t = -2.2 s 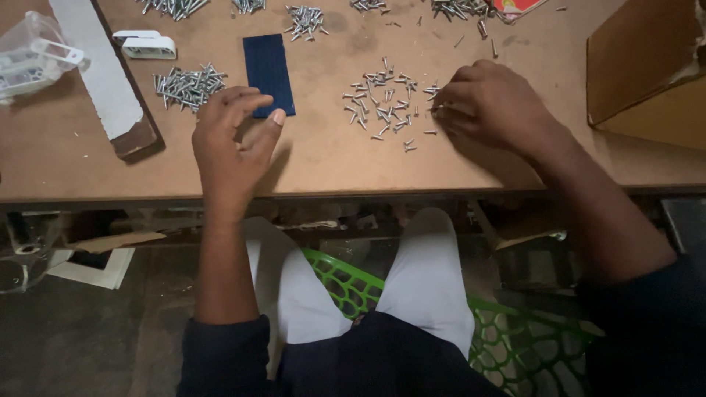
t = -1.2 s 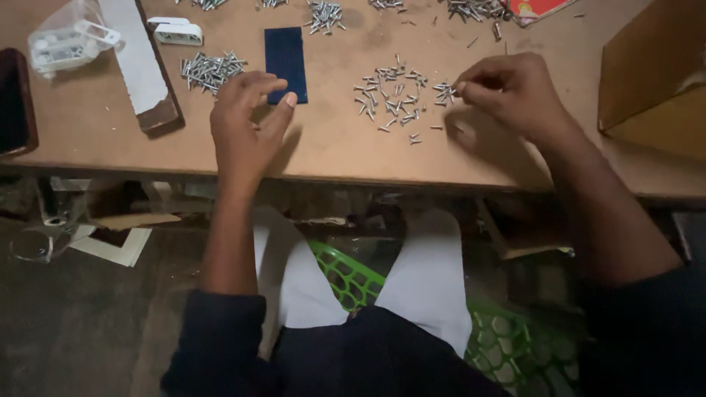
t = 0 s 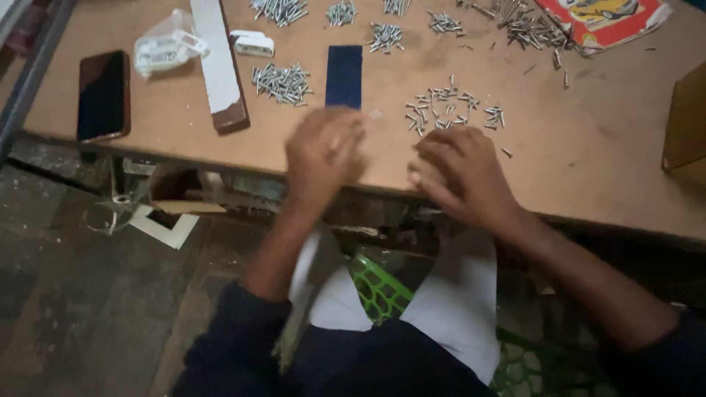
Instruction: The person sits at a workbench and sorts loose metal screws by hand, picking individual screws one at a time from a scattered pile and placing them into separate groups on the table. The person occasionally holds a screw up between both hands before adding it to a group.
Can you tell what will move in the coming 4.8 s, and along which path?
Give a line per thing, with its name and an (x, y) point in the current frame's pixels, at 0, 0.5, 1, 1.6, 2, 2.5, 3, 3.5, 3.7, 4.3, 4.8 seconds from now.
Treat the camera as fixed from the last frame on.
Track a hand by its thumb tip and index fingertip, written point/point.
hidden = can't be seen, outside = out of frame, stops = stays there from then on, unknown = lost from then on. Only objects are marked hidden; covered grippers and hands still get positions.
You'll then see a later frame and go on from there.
small silver screw: hidden hidden (432, 149) (432, 149) (432, 151) (421, 143) (418, 143) hidden hidden hidden hidden
left hand: (365, 123)/(361, 113) outside (386, 47)/(391, 36) (406, 134)/(408, 121) (398, 133)/(404, 118) (414, 151)/(414, 137) (411, 151)/(410, 139) (399, 34)/(395, 29) (403, 16)/(398, 11) (385, 129)/(386, 114) (368, 124)/(371, 104)
right hand: (418, 178)/(417, 146) (395, 202)/(405, 163) (397, 224)/(403, 195) (448, 150)/(449, 142) (445, 149)/(443, 145) (428, 155)/(429, 145) (426, 155)/(426, 138) (444, 189)/(457, 145) (441, 192)/(454, 153) (437, 213)/(443, 185) (532, 78)/(524, 76)

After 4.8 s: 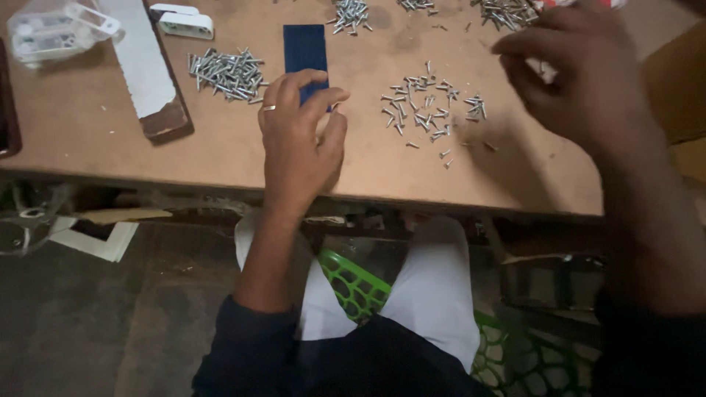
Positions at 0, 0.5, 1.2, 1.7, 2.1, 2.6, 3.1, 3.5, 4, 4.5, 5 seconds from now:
small silver screw: hidden hidden hidden hidden hidden hidden hidden (414, 125) (425, 103) (364, 127) (366, 122)
left hand: (338, 119)/(341, 96) (338, 121)/(343, 99) (359, 130)/(359, 109) (380, 147)/(383, 127) (378, 149)/(376, 127) (373, 142)/(373, 124) (375, 142)/(375, 123) (370, 143)/(371, 123) (369, 147)/(372, 116) (367, 139)/(360, 100) (358, 133)/(361, 111)
right hand: (514, 65)/(506, 62) (454, 104)/(428, 80) (499, 178)/(470, 143) (466, 186)/(454, 165) (463, 163)/(454, 142) (431, 125)/(427, 117) (428, 128)/(433, 126) (423, 126)/(423, 122) (434, 109)/(433, 97) (372, 119)/(368, 110) (379, 121)/(373, 114)

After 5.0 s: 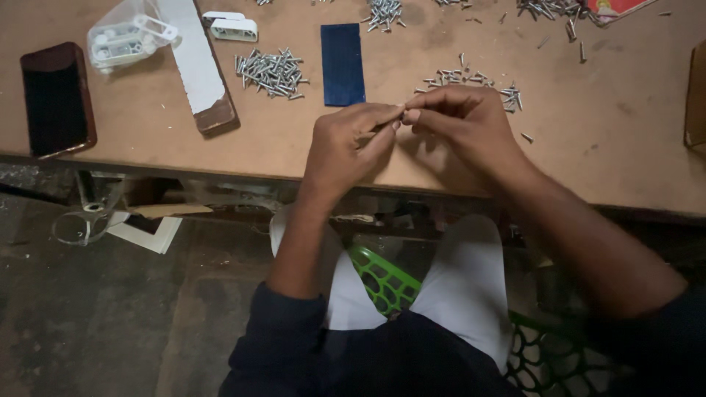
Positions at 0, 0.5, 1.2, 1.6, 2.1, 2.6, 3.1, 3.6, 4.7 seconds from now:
small silver screw: (402, 115) (387, 116) (360, 13) hidden hidden hidden hidden hidden hidden
left hand: (393, 126)/(397, 104) (381, 125)/(382, 109) (365, 10)/outside (389, 0)/outside (466, 145)/(469, 137) (464, 143)/(461, 135) (473, 145)/(482, 140) (483, 135)/(480, 118) (466, 150)/(463, 149)
right hand: (414, 114)/(408, 107) (524, 383)/(500, 357) (498, 378)/(488, 347) (500, 378)/(487, 353) (495, 387)/(489, 364) (500, 381)/(495, 362) (510, 380)/(495, 353) (524, 367)/(499, 332) (522, 361)/(498, 331)

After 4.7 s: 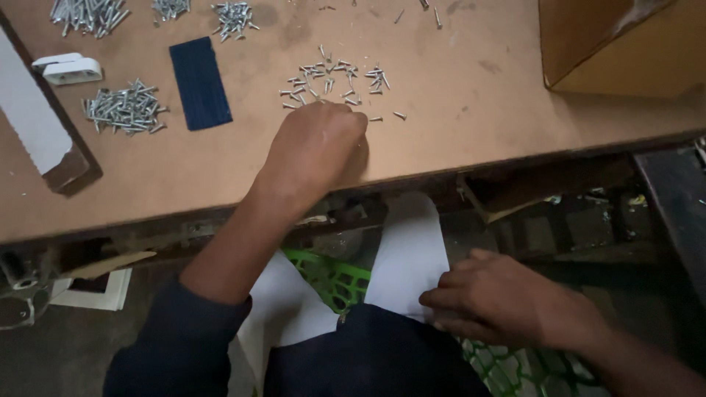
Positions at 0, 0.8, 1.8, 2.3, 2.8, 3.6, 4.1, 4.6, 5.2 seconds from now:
left hand: (348, 138)/(347, 137) (230, 6)/outside outside (241, 21)/(237, 5) (340, 146)/(337, 126) (267, 110)/(266, 101) stops
right hand: (444, 328)/(424, 304) (448, 329)/(428, 306) (448, 330)/(427, 306) (448, 329)/(425, 305) (441, 330)/(424, 306) (392, 93)/(384, 77) (392, 72)/(395, 64) (400, 67)/(399, 65) (395, 81)/(393, 68)

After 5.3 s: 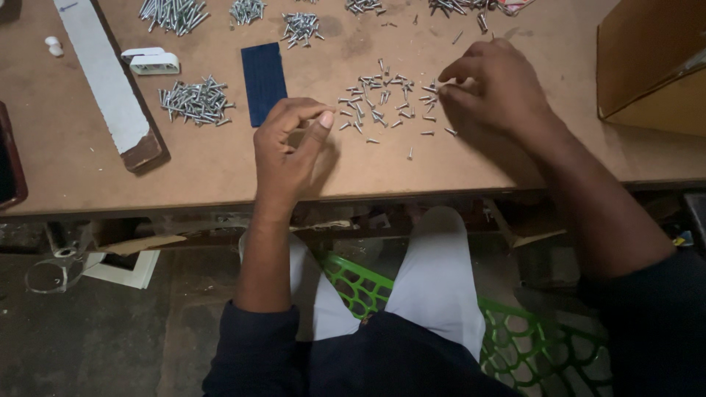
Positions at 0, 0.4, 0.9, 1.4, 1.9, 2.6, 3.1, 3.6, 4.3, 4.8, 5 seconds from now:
small silver screw: (437, 87) (432, 88) (448, 96) (450, 96) hidden hidden hidden hidden (492, 170) (460, 165) (457, 172)
left hand: (328, 117)/(329, 109) (329, 117)/(329, 109) (330, 118)/(331, 107) (330, 118)/(333, 108) (330, 118)/(331, 108) (330, 118)/(331, 108) (329, 117)/(329, 109) (334, 119)/(331, 110) (490, 189)/(487, 157) (456, 175)/(455, 153) (451, 180)/(452, 159)
right hand: (443, 94)/(446, 82) (440, 91)/(444, 83) (458, 84)/(454, 70) (454, 92)/(442, 83) (448, 97)/(446, 89) (448, 96)/(445, 88) (449, 95)/(453, 93) (470, 97)/(476, 84) (505, 168)/(501, 160) (472, 169)/(468, 157) (469, 177)/(468, 167)

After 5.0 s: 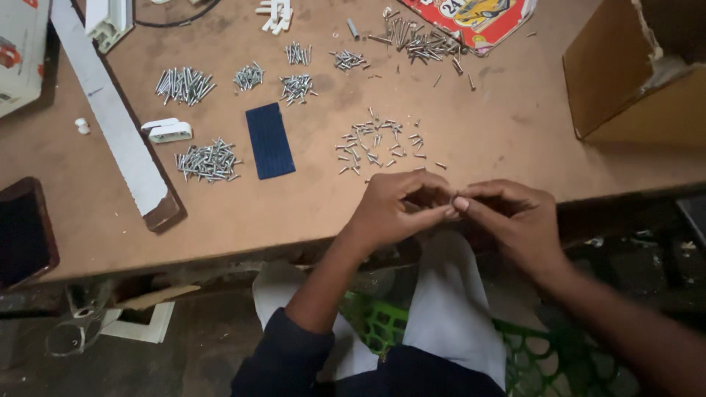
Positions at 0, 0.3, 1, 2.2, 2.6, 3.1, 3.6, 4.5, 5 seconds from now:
left hand: (448, 210)/(446, 191) (444, 215)/(445, 197) (441, 215)/(444, 198) (443, 217)/(447, 202) (442, 219)/(437, 203) (444, 220)/(443, 208) (441, 215)/(441, 205) stops
right hand: (466, 205)/(463, 196) (461, 210)/(457, 200) (463, 212)/(456, 201) (462, 217)/(461, 204) (462, 221)/(454, 207) (465, 220)/(460, 207) (463, 220)/(460, 204) (461, 223)/(458, 207) (464, 222)/(461, 212)

